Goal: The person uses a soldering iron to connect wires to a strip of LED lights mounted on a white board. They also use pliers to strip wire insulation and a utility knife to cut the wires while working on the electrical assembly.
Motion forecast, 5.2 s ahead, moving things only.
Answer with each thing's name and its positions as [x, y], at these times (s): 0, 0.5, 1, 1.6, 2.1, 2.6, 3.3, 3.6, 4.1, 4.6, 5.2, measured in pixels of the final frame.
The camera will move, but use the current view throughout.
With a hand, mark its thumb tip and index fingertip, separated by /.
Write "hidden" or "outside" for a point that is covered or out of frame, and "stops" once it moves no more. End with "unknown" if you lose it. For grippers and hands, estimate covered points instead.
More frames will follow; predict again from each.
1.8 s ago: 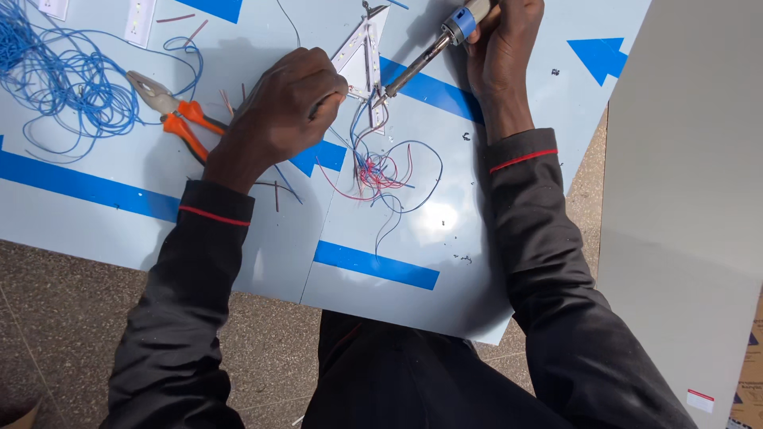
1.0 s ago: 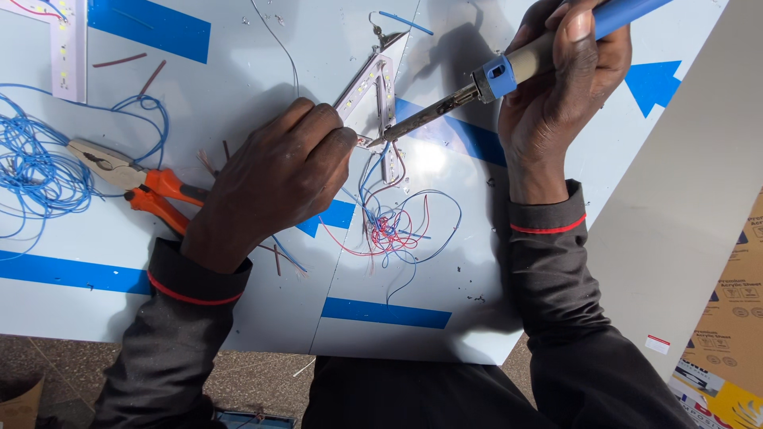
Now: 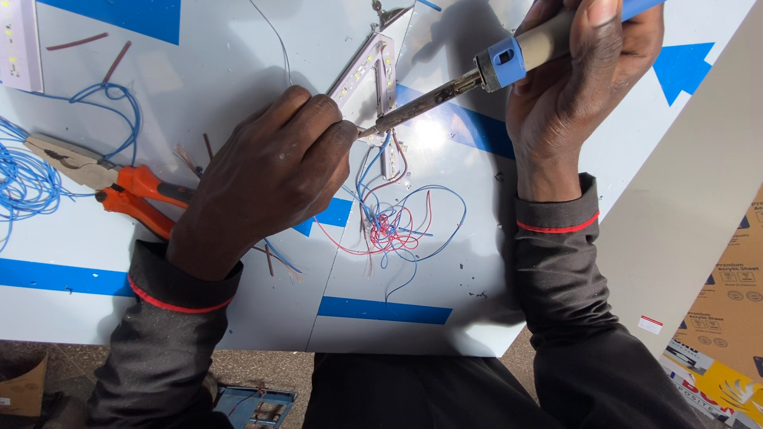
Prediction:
blue soldering iron: [502, 64] [513, 59] [518, 58] [520, 50] [533, 60] [541, 76] stops
red utility knife: hidden hidden hidden hidden hidden hidden [436, 92] [346, 187] [320, 183] [314, 184] [308, 179]
white letter A with LED strips: [373, 79] [375, 74] [372, 79] [372, 81] [373, 97] [368, 113] stops
small tangle of red and blue wires: [391, 228] [391, 228] [391, 228] [391, 228] [391, 228] [391, 228] [307, 194] [309, 194] [294, 182] [288, 171] [280, 164]
left hand: [341, 138]/[342, 134] [341, 131]/[344, 131] [339, 129]/[340, 135] [338, 126]/[335, 145] [341, 135]/[344, 139] [312, 175]/[315, 167] [279, 113]/[299, 113] [283, 116]/[299, 114] [282, 115]/[295, 121] [281, 107]/[296, 120] [280, 116]/[289, 114]
right hand: [595, 4]/[579, 11] [608, 6]/[600, 15] [616, 11]/outside outside outside outside [476, 146]/[448, 64] [368, 234]/[365, 158] [329, 221]/[329, 150] [322, 223]/[321, 149] [317, 224]/[313, 153]

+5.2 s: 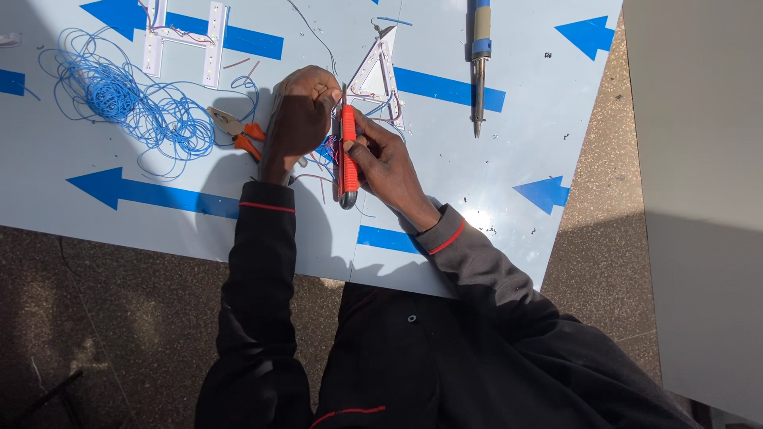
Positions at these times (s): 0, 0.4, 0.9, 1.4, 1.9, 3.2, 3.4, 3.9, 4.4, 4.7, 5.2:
blue soldering iron: [482, 49] [482, 49] [482, 49] [482, 49] [482, 49] [482, 49] [482, 49] [476, 52] [471, 0] outside outside
red utility knife: [348, 153] [354, 164] [400, 185] [399, 216] stops
white letter A with LED strips: [376, 72] [376, 72] [376, 72] [377, 62] [374, 59] [367, 77] [370, 90] [389, 89] [384, 86] [377, 86] [375, 80]
small tangle of red and blue wires: [330, 150] [334, 150] [353, 160] stops
left hand: [328, 93]/[334, 94] [332, 91]/[336, 98] [321, 97]/[322, 96] [345, 109]/[345, 108] [345, 107]/[347, 111] [301, 83]/[298, 90] [303, 103]/[300, 102] [372, 99]/[374, 95] [363, 108]/[364, 101] [351, 118]/[364, 112] [354, 112]/[358, 104]
right hand: [349, 142]/[347, 109] [359, 152]/[352, 121] [401, 198]/[396, 152] [359, 112]/[353, 106] [351, 107]/[357, 105] [380, 102]/[368, 94] [392, 100]/[378, 78] [456, 20]/outside outside outside outside

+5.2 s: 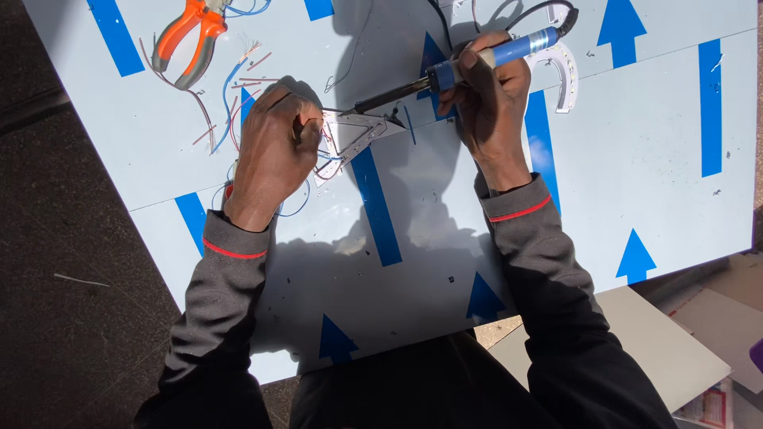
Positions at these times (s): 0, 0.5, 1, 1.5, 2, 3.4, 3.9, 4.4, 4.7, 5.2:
blue soldering iron: [444, 76] [435, 75] [425, 84] [432, 79] [432, 77] [437, 72] [448, 74] [449, 73] [445, 80] [440, 79]
left hand: [310, 123]/[317, 124] [309, 123]/[320, 122] [315, 124]/[323, 116] [325, 111]/[320, 104] [314, 114]/[313, 115] [296, 104]/[300, 92] [322, 111]/[314, 128] [317, 125]/[324, 120] [319, 123]/[328, 117] [310, 132]/[322, 125]
right hand: [465, 55]/[464, 55] [462, 60]/[462, 57] [447, 79]/[455, 67] [460, 71]/[465, 65] [460, 69]/[464, 65] [468, 63]/[470, 56] [490, 57]/[480, 54] [490, 56]/[481, 52] [484, 62]/[477, 55] [470, 67]/[470, 63]

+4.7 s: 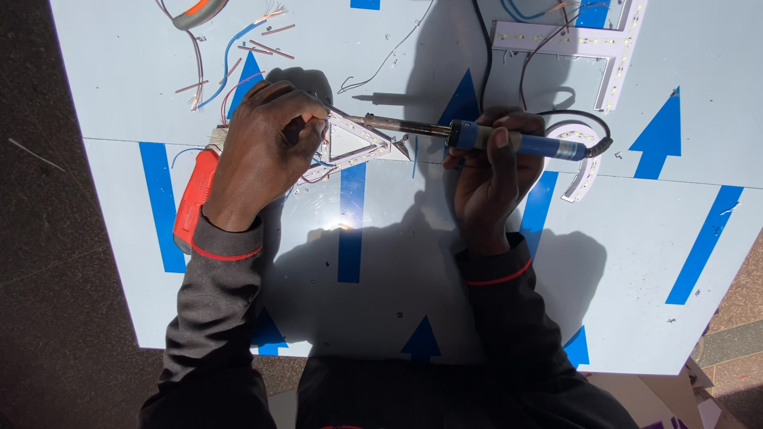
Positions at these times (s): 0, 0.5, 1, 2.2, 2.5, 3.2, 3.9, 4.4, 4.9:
blue soldering iron: [463, 136] [458, 135] [448, 138] [432, 135] [434, 135] [431, 137] stops
left hand: [320, 123]/[331, 120] [307, 127]/[322, 127] [311, 120]/[318, 115] [313, 120]/[322, 116] [315, 125]/[318, 120] stops
right hand: [509, 136]/[505, 122] [492, 137]/[495, 130] [480, 139]/[485, 132] [457, 148]/[468, 131] [459, 146]/[471, 130] [456, 148]/[466, 136] stops

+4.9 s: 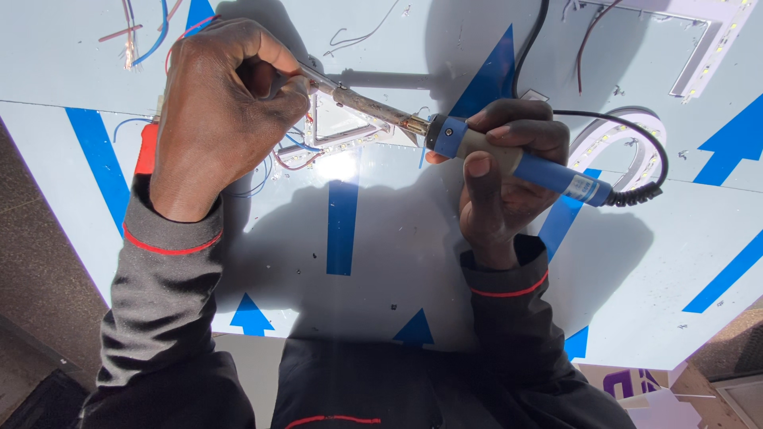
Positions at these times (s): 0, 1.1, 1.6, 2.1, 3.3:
blue soldering iron: [446, 136] [505, 117] [516, 114] [525, 96] [626, 188]
left hand: [297, 84]/[296, 85] [295, 80]/[295, 82] [309, 68]/[305, 66] [262, 109]/[275, 88] [310, 168]/[296, 109]
right hand: [480, 162]/[495, 140] [554, 140]/[563, 114] [574, 130]/[564, 110] [580, 105]/[563, 87] [715, 204]/[642, 171]

